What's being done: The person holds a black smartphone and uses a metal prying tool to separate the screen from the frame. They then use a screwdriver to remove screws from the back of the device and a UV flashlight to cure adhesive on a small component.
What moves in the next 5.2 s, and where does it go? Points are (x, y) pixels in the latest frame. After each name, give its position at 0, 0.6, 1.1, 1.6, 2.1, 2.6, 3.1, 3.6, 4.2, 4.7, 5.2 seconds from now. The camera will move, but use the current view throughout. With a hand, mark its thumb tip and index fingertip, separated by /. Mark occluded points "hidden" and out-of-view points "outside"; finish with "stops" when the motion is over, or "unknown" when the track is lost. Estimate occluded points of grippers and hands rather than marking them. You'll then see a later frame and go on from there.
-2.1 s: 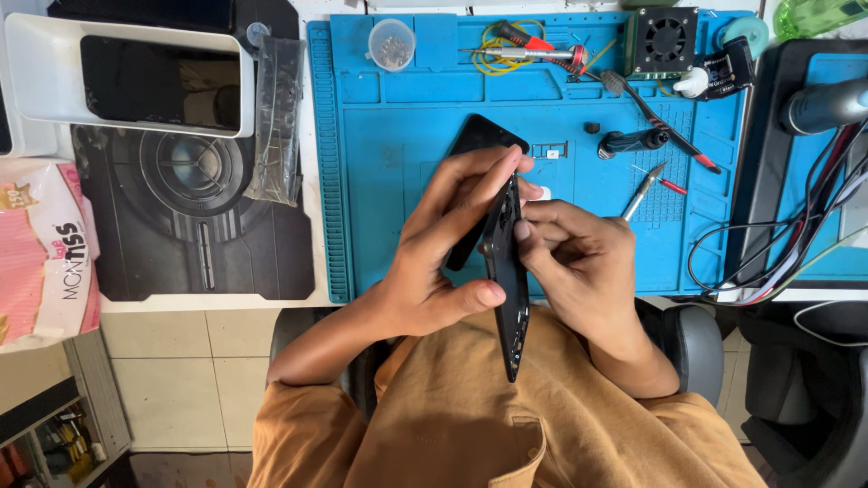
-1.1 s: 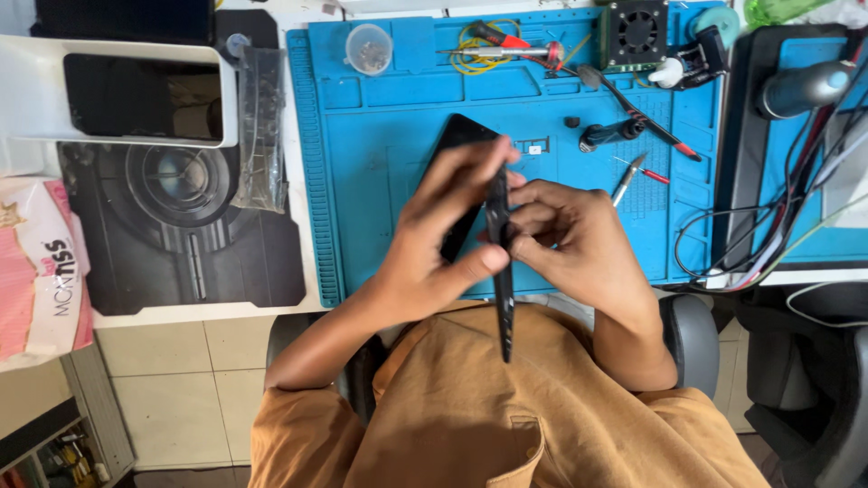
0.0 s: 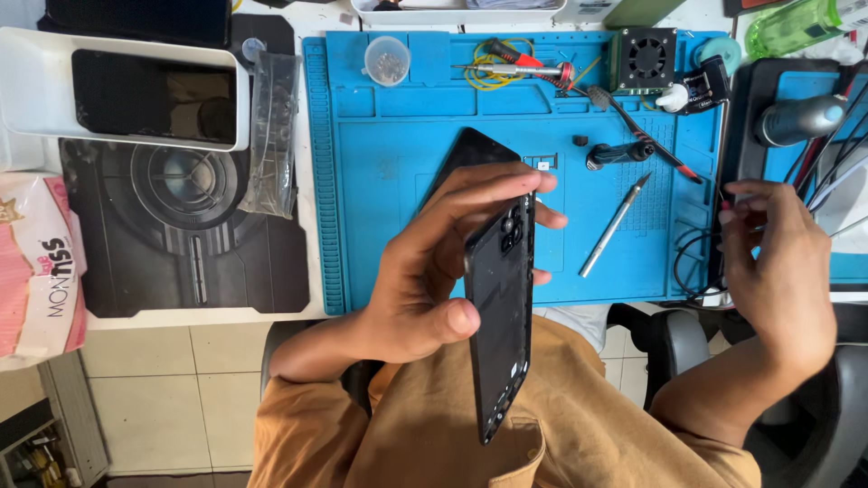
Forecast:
black phone back housing: (500, 309) (517, 260) (517, 259) (516, 258) (514, 260) (511, 279) (502, 279) stops
small red screwdriver: (726, 206) (737, 149) (730, 148) (719, 147) (736, 142) (644, 184) (597, 197) (584, 197) stops
left hand: (469, 313)/(527, 179) (504, 249)/(516, 158) (508, 234)/(514, 158) (509, 232)/(515, 160) (508, 230)/(515, 159) (494, 222)/(536, 169) (501, 225)/(530, 164) stops
right hand: (727, 209)/(731, 199) (720, 158)/(715, 152) (701, 154)/(705, 149) (693, 152)/(699, 151) (718, 152)/(714, 153) (632, 211)/(630, 201) (596, 212)/(600, 209) (584, 214)/(586, 213) stops

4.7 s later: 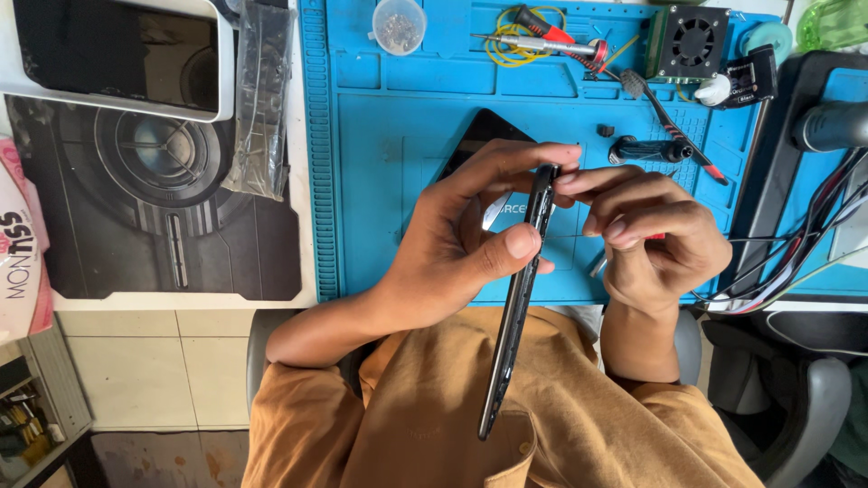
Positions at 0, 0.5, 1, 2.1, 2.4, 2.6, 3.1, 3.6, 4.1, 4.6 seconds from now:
black phone back housing: (518, 296) (518, 296) (518, 296) (496, 279) (498, 279) (499, 280) (495, 278) (485, 272) stops
small red screwdriver: (650, 236) (649, 238) (650, 238) (655, 263) (657, 271) (653, 271) (653, 275) (675, 278) (649, 288) (647, 285)
left hand: (535, 240)/(560, 167) (534, 239)/(563, 168) (535, 239)/(561, 167) (505, 199)/(557, 158) (505, 202)/(555, 160) (507, 202)/(554, 161) (503, 196)/(556, 159) (488, 186)/(560, 164) (491, 192)/(556, 168) (494, 190)/(558, 170)
right hand: (611, 220)/(616, 223) (613, 222)/(616, 224) (612, 222)/(616, 224) (623, 234)/(635, 231) (611, 260)/(616, 245) (610, 262)/(615, 244) (607, 266)/(614, 248) (626, 265)/(638, 247) (602, 257)/(613, 258) (598, 257)/(611, 253)

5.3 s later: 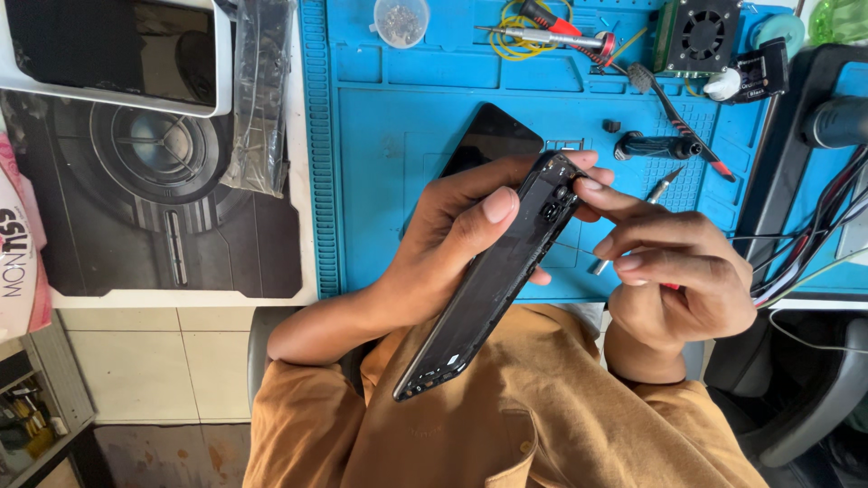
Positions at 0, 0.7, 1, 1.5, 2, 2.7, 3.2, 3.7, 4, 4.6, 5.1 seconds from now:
black phone back housing: (492, 277) (521, 283) (543, 290) (542, 284) (546, 288) (534, 286) (525, 281) (544, 305) (541, 310) (539, 312) (553, 286)
small red screwdriver: (670, 286) (726, 275) (677, 249) (617, 167) (593, 163) (601, 170) (610, 209) (618, 223) (648, 188) stops
silver metal craft knife: (650, 199) (650, 199) (650, 199) (650, 199) (650, 199) (650, 199) (650, 199) (650, 199) (647, 243) (673, 250) (809, 453)
left hand: (503, 193)/(570, 165) (527, 292)/(561, 175) (551, 345)/(548, 189) (555, 336)/(540, 185) (554, 334)/(547, 187) (531, 306)/(563, 162) (470, 292)/(547, 139) (498, 354)/(565, 163) (486, 347)/(560, 163) (485, 380)/(549, 163) (522, 371)/(544, 154)
right hand: (620, 262)/(635, 249) (686, 270)/(703, 248) (687, 260)/(692, 239) (573, 230)/(628, 164) (569, 237)/(609, 153) (579, 239)/(615, 138) (605, 209)/(613, 194) (605, 217)/(621, 203) (620, 239)/(663, 203) (661, 241)/(677, 219) (727, 353)/(745, 327)

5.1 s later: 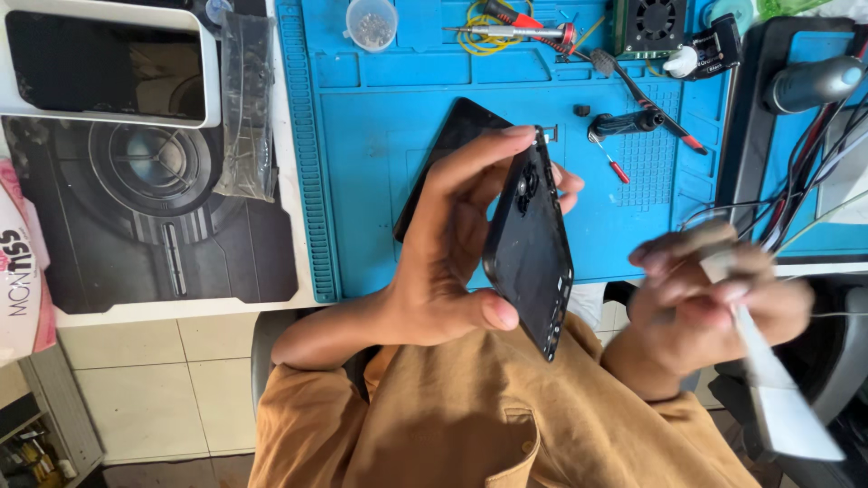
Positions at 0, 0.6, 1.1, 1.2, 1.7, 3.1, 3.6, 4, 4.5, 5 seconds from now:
black phone back housing: (530, 247) (522, 216) (521, 215) (521, 215) (518, 214) (508, 236) (515, 232) (513, 234) (510, 240) (503, 248)
silver metal craft knife: (753, 346) (598, 248) (586, 247) (586, 247) (577, 248) (691, 211) (678, 176) (666, 204) (603, 219) (533, 212)
left hand: (506, 321)/(513, 133) (508, 311)/(482, 124) (512, 313)/(482, 129) (512, 314)/(481, 134) (511, 315)/(480, 141) (471, 255)/(511, 110) (503, 243)/(523, 122) (504, 239)/(523, 119) (501, 238)/(526, 124) (504, 216)/(531, 129)
right hand: (708, 308)/(722, 282) (576, 249)/(605, 248) (557, 258)/(586, 253) (558, 259)/(585, 254) (551, 261)/(571, 256) (662, 207)/(741, 190) (593, 191)/(627, 159) (586, 186)/(623, 155) (548, 200)/(586, 182) (527, 209)/(538, 197)

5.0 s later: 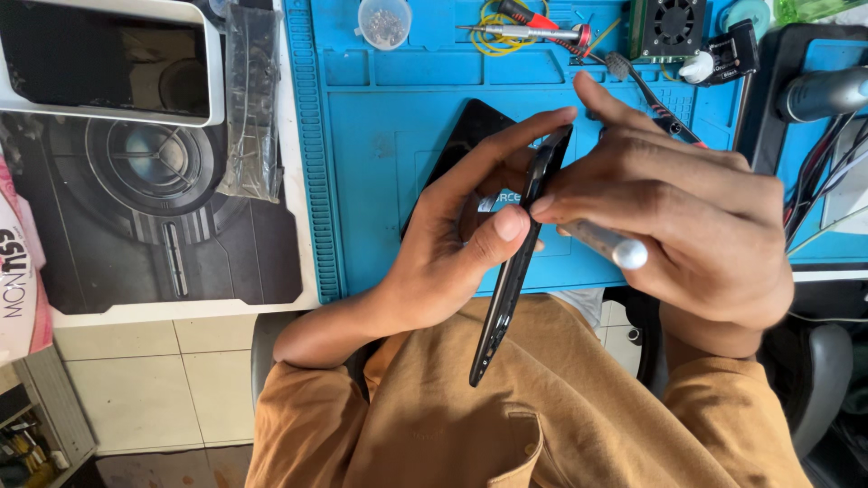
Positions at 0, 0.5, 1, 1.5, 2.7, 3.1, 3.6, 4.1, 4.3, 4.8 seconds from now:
black phone back housing: (517, 253) (520, 258) (537, 250) (549, 244) stops
silver metal craft knife: (593, 235) (591, 217) (745, 174) (627, 304) (586, 313) (599, 309) (596, 307) (591, 306) (588, 308) (584, 314)
left hand: (521, 221)/(547, 131) (526, 217)/(550, 130) (527, 242)/(549, 134) (550, 283)/(542, 160) (555, 283)/(539, 164) (560, 288)/(544, 165) (558, 289)/(541, 167) (556, 288)/(540, 166) (557, 283)/(541, 165) (557, 277)/(541, 167)
right hand: (543, 215)/(556, 202) (574, 200)/(566, 194) (711, 173)/(770, 146) (595, 268)/(631, 284) (544, 287)/(559, 302) (562, 279)/(597, 290) (558, 275)/(589, 289) (558, 273)/(580, 285) (561, 277)/(576, 283) (558, 274)/(571, 290)

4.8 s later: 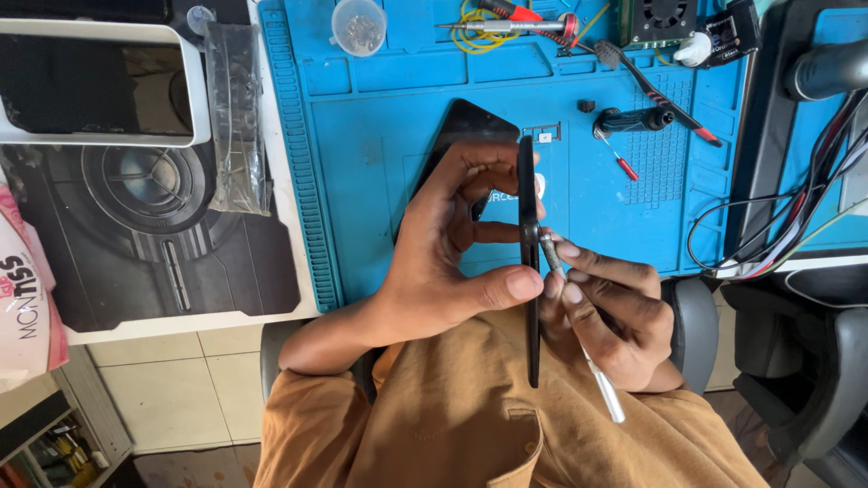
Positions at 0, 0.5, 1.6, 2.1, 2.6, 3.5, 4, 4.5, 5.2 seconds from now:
black phone back housing: (529, 258) (529, 260) (533, 246) (525, 246) (513, 206) (497, 216) (501, 194) stops
silver metal craft knife: (576, 316) (580, 318) (637, 235) (636, 160) (734, 177) (613, 202) (572, 222) (642, 171) (620, 174)
small black phone side button: hidden hidden hidden hidden (683, 225) (583, 237) (551, 261) hidden hidden
left hand: (537, 286)/(520, 170) (536, 283)/(524, 170) (539, 285)/(525, 160) (519, 279)/(519, 156) (524, 248)/(496, 105) (500, 233)/(519, 184) (547, 265)/(561, 245) (466, 172)/(472, 156) (490, 195)/(476, 190)
right hand: (549, 276)/(563, 292) (553, 278)/(571, 301) (546, 200)/(558, 176) (563, 193)/(573, 193) (715, 218)/(684, 219) (602, 228)/(573, 227) (552, 235)/(526, 220) (615, 151)/(604, 155) (561, 189)/(567, 177)

